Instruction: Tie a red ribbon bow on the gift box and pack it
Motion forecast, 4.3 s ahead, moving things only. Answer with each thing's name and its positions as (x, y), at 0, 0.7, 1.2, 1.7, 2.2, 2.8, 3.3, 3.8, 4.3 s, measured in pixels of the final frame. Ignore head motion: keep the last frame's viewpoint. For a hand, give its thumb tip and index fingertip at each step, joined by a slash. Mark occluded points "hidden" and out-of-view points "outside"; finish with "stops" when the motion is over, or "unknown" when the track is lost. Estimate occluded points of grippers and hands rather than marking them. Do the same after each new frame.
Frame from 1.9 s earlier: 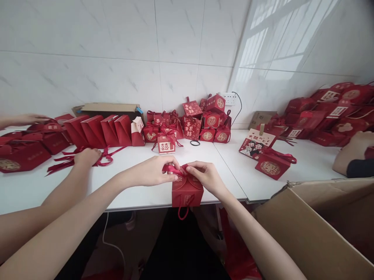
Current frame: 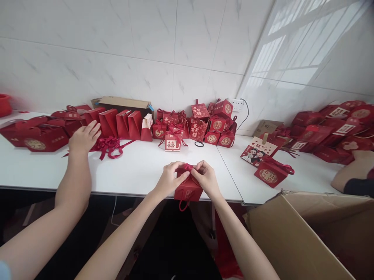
red gift box with ribbon: (188, 185) (190, 189) (191, 187) (191, 187) (193, 183) (193, 175) (191, 169) (193, 173) (194, 172)
left hand: (188, 172)/(187, 168) (189, 171)/(187, 173) (189, 171)/(187, 172) (189, 167)/(187, 170) (192, 167)/(188, 169) (191, 165)/(187, 168) (186, 166)/(185, 166) (183, 174)/(182, 175) (184, 172)/(182, 175)
right hand: (191, 170)/(198, 171) (193, 171)/(195, 170) (193, 169)/(195, 169) (195, 169)/(196, 168) (195, 167)/(195, 169) (195, 171)/(195, 169) (201, 170)/(196, 172) (207, 171)/(208, 177) (200, 171)/(205, 180)

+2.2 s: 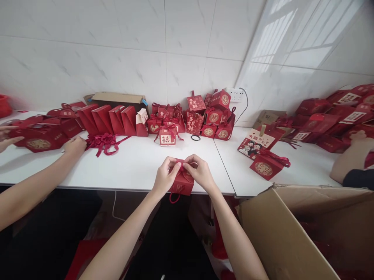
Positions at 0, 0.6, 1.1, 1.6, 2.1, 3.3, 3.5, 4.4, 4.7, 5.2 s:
red gift box with ribbon: (182, 180) (182, 172) (180, 165) (183, 169) (184, 168) (183, 168) (183, 169) (178, 168) (176, 162) (178, 163)
left hand: (180, 164)/(178, 166) (180, 162)/(177, 165) (175, 163)/(174, 163) (173, 170)/(172, 171) (174, 169)/(171, 172) (174, 163)/(169, 171) (173, 164)/(168, 171) (175, 172)/(173, 154) (169, 153)/(172, 149) (179, 159)/(183, 156)
right hand: (184, 164)/(184, 165) (184, 167)/(184, 165) (190, 167)/(185, 168) (196, 167)/(197, 173) (189, 167)/(195, 176) (195, 168)/(199, 176) (196, 167)/(200, 177) (193, 162)/(197, 170) (184, 170)/(187, 179) (176, 181)/(179, 192)

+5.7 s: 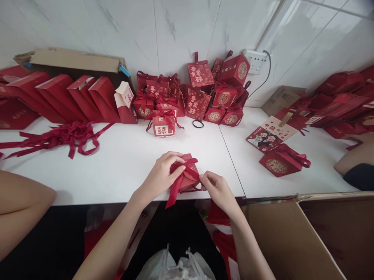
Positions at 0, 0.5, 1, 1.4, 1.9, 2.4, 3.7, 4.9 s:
left hand: (183, 166)/(185, 164) (184, 167)/(182, 169) (183, 167)/(183, 169) (184, 167)/(183, 169) (186, 167)/(185, 168) (188, 164)/(186, 166) (172, 161)/(167, 169) (166, 159)/(164, 165)
right hand: (199, 173)/(203, 187) (194, 186)/(199, 197) (196, 189)/(200, 198) (197, 191)/(203, 199) (169, 200)/(167, 219) (200, 179)/(199, 196) (196, 159)/(203, 173) (198, 181)/(204, 150)

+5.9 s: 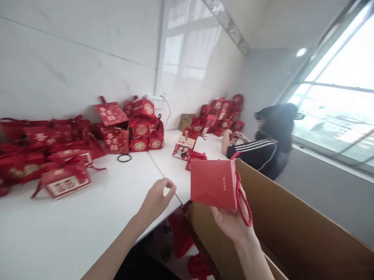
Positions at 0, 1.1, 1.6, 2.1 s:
red gift box with ribbon: (214, 184) (276, 204) (274, 212) (249, 208)
left hand: (173, 186)/(173, 190) (217, 209)/(220, 196) stops
right hand: (235, 184)/(217, 182) (295, 212)/(294, 201) (291, 213)/(278, 213) (255, 211)/(259, 202)

